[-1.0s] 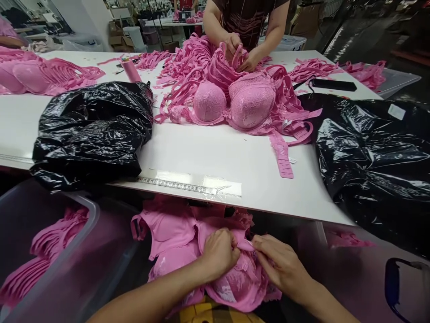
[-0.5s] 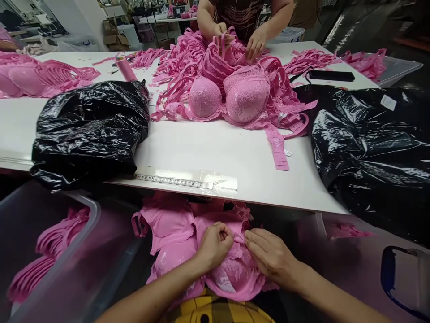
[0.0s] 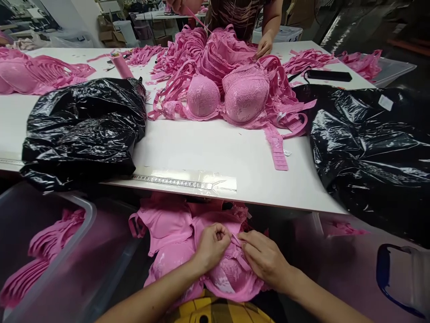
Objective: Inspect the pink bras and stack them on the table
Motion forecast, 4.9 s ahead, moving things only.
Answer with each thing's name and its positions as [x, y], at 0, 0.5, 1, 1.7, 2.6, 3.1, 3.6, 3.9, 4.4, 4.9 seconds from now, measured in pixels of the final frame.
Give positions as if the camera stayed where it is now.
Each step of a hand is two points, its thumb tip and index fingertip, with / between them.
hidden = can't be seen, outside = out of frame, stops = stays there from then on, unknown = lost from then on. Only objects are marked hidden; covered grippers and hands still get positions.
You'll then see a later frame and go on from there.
pink lace bra: [192, 228] [193, 225] [192, 223] [193, 222] [186, 228] [187, 231] [186, 232] [182, 229] [184, 230] [187, 232]
left hand: [231, 234]/[229, 240] [230, 233]/[231, 242] [226, 227]/[229, 233] [226, 228]/[229, 234] [224, 243]/[225, 242] [226, 251]/[230, 252] [230, 278]/[231, 309] [216, 238]/[217, 241] [214, 240]/[220, 243] [216, 244]/[220, 245]
right hand: [247, 248]/[240, 254] [239, 239]/[235, 246] [232, 230]/[231, 228] [233, 232]/[230, 236] [227, 237]/[229, 240] [232, 246]/[229, 239] [227, 241]/[223, 243] [227, 244]/[223, 244] [229, 247]/[222, 253] [231, 256]/[220, 258]

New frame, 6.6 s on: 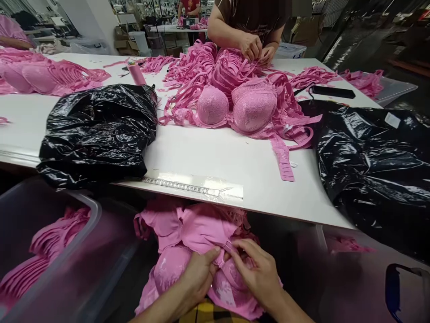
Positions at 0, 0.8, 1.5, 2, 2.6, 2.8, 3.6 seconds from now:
pink lace bra: [187, 228] [185, 229] [186, 231] [185, 232] [192, 240] [193, 244] [187, 249]
left hand: [226, 247]/[223, 243] [225, 248]/[228, 255] [226, 252]/[227, 250] [223, 248]/[224, 242] [207, 239]/[206, 228] [205, 240]/[199, 228] [207, 246]/[206, 240]
right hand: [232, 250]/[228, 246] [223, 244]/[222, 242] [220, 241]/[227, 246] [223, 233]/[228, 242] [228, 241]/[227, 233] [233, 241]/[230, 239] [219, 245]/[215, 242]

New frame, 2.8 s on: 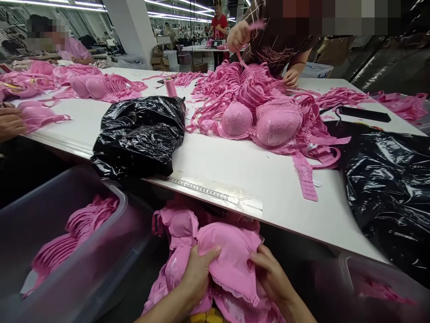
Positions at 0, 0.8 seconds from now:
left hand: [221, 244]/[214, 232] [223, 250]/[222, 245]
right hand: [249, 251]/[245, 249] [236, 252]/[232, 248]

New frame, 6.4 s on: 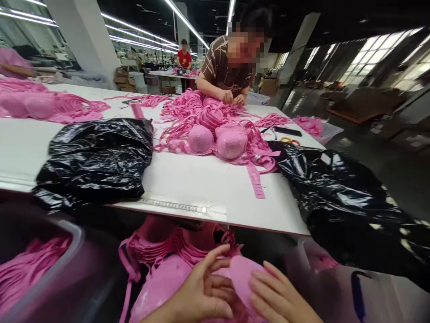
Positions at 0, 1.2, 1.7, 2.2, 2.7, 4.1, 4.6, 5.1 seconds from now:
pink oval bra pad: hidden [188, 283] [183, 282] [189, 279] [179, 286] [183, 277] [181, 277] [180, 284]
left hand: [232, 322]/[229, 254] [181, 270]/[184, 253] [182, 278]/[191, 261] [183, 274]/[199, 266] [183, 267]/[190, 267] [193, 283]/[192, 262] [187, 272]/[191, 271] [180, 284]/[195, 271]

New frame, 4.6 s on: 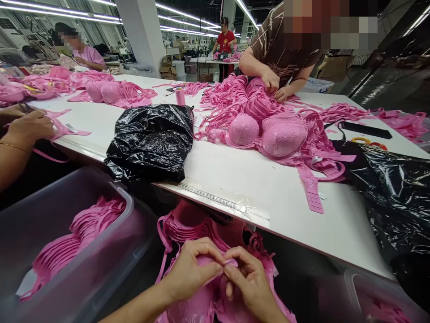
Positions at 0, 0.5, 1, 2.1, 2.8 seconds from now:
pink lace bra: [208, 223] [208, 223] [208, 223] [189, 222] [193, 223]
pink oval bra pad: [216, 267] [215, 274] [200, 278] hidden hidden
left hand: [222, 265]/[227, 266] [216, 274]/[232, 268] [210, 269]/[216, 271] [166, 214]/[170, 218] [172, 218]/[174, 220]
right hand: [223, 266]/[222, 263] [223, 260]/[223, 260] [213, 267]/[217, 270] unknown

